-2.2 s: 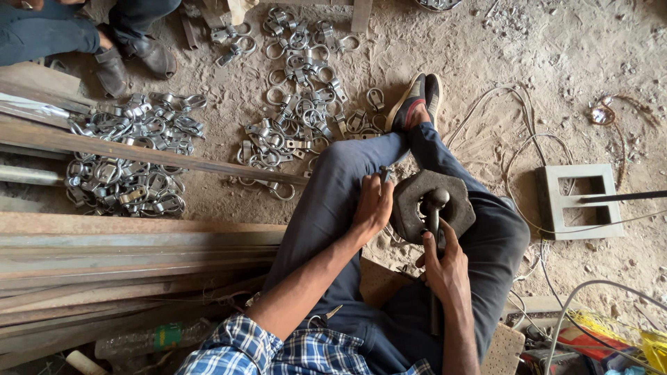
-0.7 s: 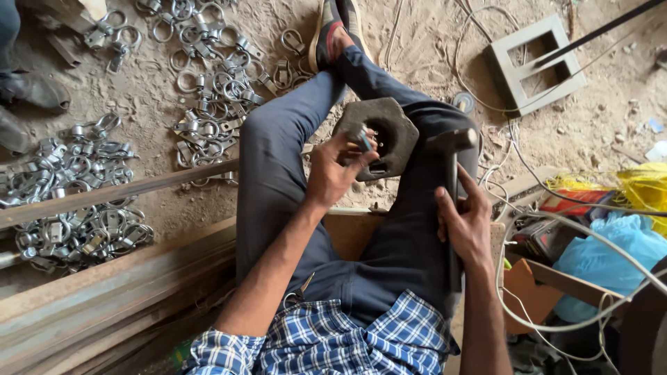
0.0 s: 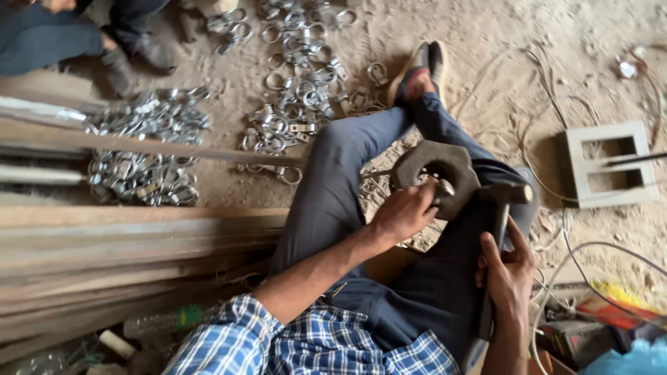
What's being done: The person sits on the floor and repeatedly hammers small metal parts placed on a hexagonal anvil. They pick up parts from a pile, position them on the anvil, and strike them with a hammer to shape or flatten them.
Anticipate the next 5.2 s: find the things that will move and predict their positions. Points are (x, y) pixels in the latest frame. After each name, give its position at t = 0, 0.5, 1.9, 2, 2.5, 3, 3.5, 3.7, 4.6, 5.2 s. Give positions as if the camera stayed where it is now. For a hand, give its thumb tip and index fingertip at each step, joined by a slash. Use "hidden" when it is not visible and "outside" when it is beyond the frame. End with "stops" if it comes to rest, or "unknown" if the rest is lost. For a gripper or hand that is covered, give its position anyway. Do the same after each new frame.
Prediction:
short steel punch: (440, 191) (449, 203) (439, 203) (437, 205) (431, 197) (435, 203) stops
left hand: (439, 211)/(433, 179) (441, 209)/(444, 190) (438, 209)/(441, 192) (438, 213)/(439, 192) (440, 210)/(434, 204) stops

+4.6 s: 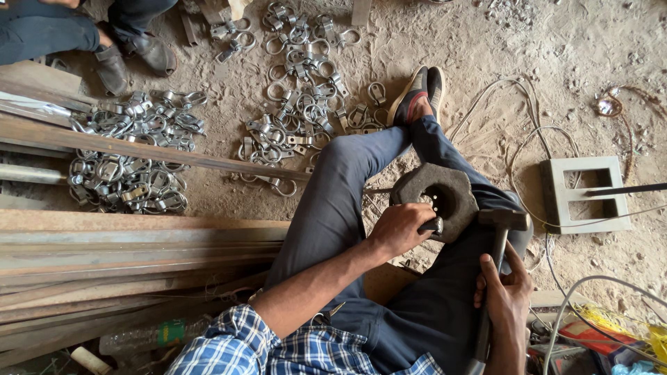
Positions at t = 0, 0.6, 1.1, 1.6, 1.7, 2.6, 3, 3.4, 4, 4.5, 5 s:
hammer with dark handle: (498, 250) (497, 250) (493, 246) (457, 232) (463, 235) (463, 235) (463, 235) (463, 235) (462, 221) (507, 262) (506, 261)
short steel punch: (432, 225) (433, 225) (431, 221) (432, 224) (432, 225) (429, 224) (430, 224) (427, 223) (406, 174) (418, 186) (415, 206)
left hand: (433, 231)/(432, 221) (434, 231)/(432, 222) (433, 228)/(430, 220) (433, 232)/(431, 219) (434, 233)/(431, 221) (431, 232)/(428, 221) (430, 230)/(427, 219) (432, 226)/(429, 219) (414, 186)/(416, 170) (429, 199)/(426, 188) (425, 225)/(420, 212)
right hand: (481, 257)/(503, 241) (480, 258)/(503, 241) (477, 254)/(504, 236) (459, 246)/(471, 217) (472, 232)/(486, 202) (513, 214)/(505, 208) (492, 213)/(487, 211) (476, 219)/(482, 215) (449, 219)/(459, 211) (486, 271)/(474, 263) (493, 261)/(470, 257)

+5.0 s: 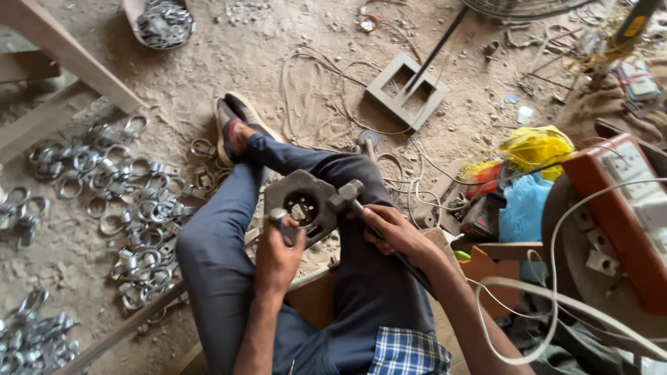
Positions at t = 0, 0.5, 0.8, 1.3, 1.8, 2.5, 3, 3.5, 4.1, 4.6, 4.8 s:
short steel punch: (283, 224) (289, 217) (273, 210) (297, 217) (300, 218) (299, 217) (303, 216) (304, 217) (302, 210) (309, 210) (311, 213)
left hand: (304, 230)/(291, 225) (304, 231)/(290, 215) (289, 220)/(278, 205) (309, 225)/(302, 205) (312, 228)/(304, 206) (312, 227)/(302, 202) (316, 229)/(306, 202) (318, 229)/(307, 203) (313, 222)/(304, 196) (318, 222)/(306, 192) (319, 224)/(312, 198)

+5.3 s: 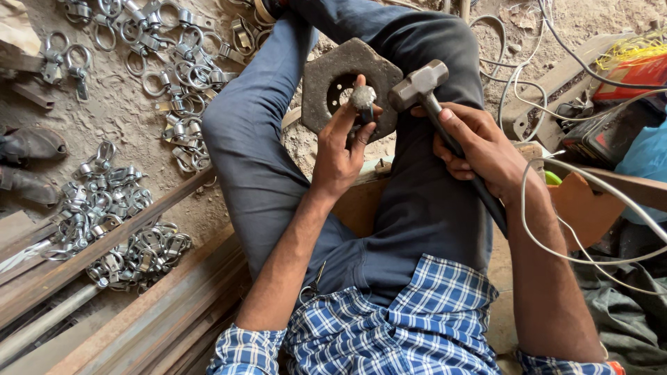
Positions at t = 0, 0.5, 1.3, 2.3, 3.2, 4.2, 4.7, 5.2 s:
hammer with dark handle: (437, 116) (438, 114) (439, 112) (438, 113) (439, 109) (428, 140) (437, 136) (459, 123)
short steel punch: (364, 103) (366, 105) (368, 104) (371, 107) (375, 111) (379, 116) (372, 111) (351, 98)
left hand: (376, 123)/(365, 81) (378, 124)/(365, 80) (380, 122)/(370, 80) (382, 127)/(376, 88) (382, 129)/(376, 107) (390, 128)/(388, 100) (381, 125)/(383, 97) (362, 120)/(363, 102)
right hand: (443, 110)/(425, 123) (441, 108)/(424, 120) (443, 106)/(425, 117) (441, 105)/(431, 125) (446, 121)/(435, 98) (426, 162)/(438, 114) (427, 160)/(440, 117) (455, 136)/(466, 100)

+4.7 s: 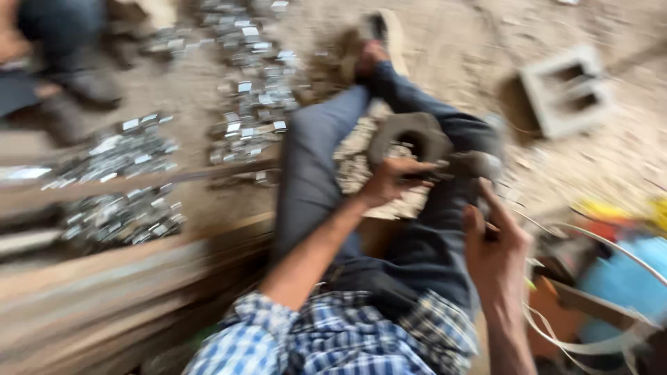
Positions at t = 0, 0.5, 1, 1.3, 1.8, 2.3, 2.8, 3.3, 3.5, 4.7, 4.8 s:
hammer with dark handle: (484, 200) (492, 203) (486, 201) (487, 202) (488, 200) (489, 202) (481, 203) (468, 213) (513, 240) (464, 207) (477, 203)
short steel punch: (425, 173) (421, 155) (424, 160) (423, 155) (425, 160) (424, 163) (423, 183) (416, 181) (421, 178) (418, 185) (422, 187)
left hand: (427, 186)/(438, 166) (423, 172)/(428, 161) (426, 177)/(432, 166) (426, 173)/(430, 160) (427, 178)/(432, 165) (425, 180)/(431, 168) (425, 190)/(431, 172) (421, 191)/(429, 170) (421, 193)/(426, 171) stops
right hand: (471, 214)/(488, 188) (489, 209)/(499, 190) (483, 206)/(491, 187) (484, 206)/(492, 188) (487, 204)/(493, 186) (488, 206)/(495, 187) (477, 213)/(495, 188) (462, 227)/(471, 205) (490, 239)/(507, 222) (468, 227)/(475, 211) (472, 220)/(485, 199)

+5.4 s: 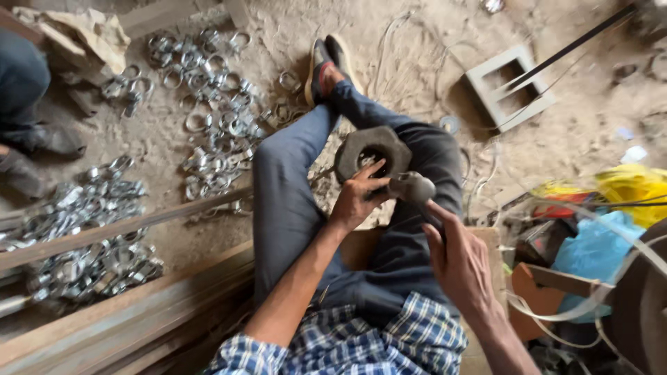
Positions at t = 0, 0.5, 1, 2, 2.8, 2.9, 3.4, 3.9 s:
hammer with dark handle: (426, 210) (437, 208) (422, 206) (419, 204) (447, 208) (448, 208) (428, 204) (425, 203)
short steel punch: (381, 189) (389, 185) (384, 191) (375, 187) (381, 188) (382, 188) (366, 192) (385, 230)
left hand: (393, 197)/(393, 177) (396, 195)/(397, 175) (394, 201)/(396, 181) (391, 195)/(393, 176) (385, 197)/(386, 156) (369, 182)/(366, 144) (344, 177)/(365, 191) (392, 222)/(392, 240)
right hand: (428, 228)/(435, 204) (435, 231)/(440, 203) (423, 224)/(428, 195) (427, 224)/(433, 207) (445, 221)/(455, 193) (443, 221)/(452, 200) (423, 220)/(434, 197) (423, 214)/(430, 192)

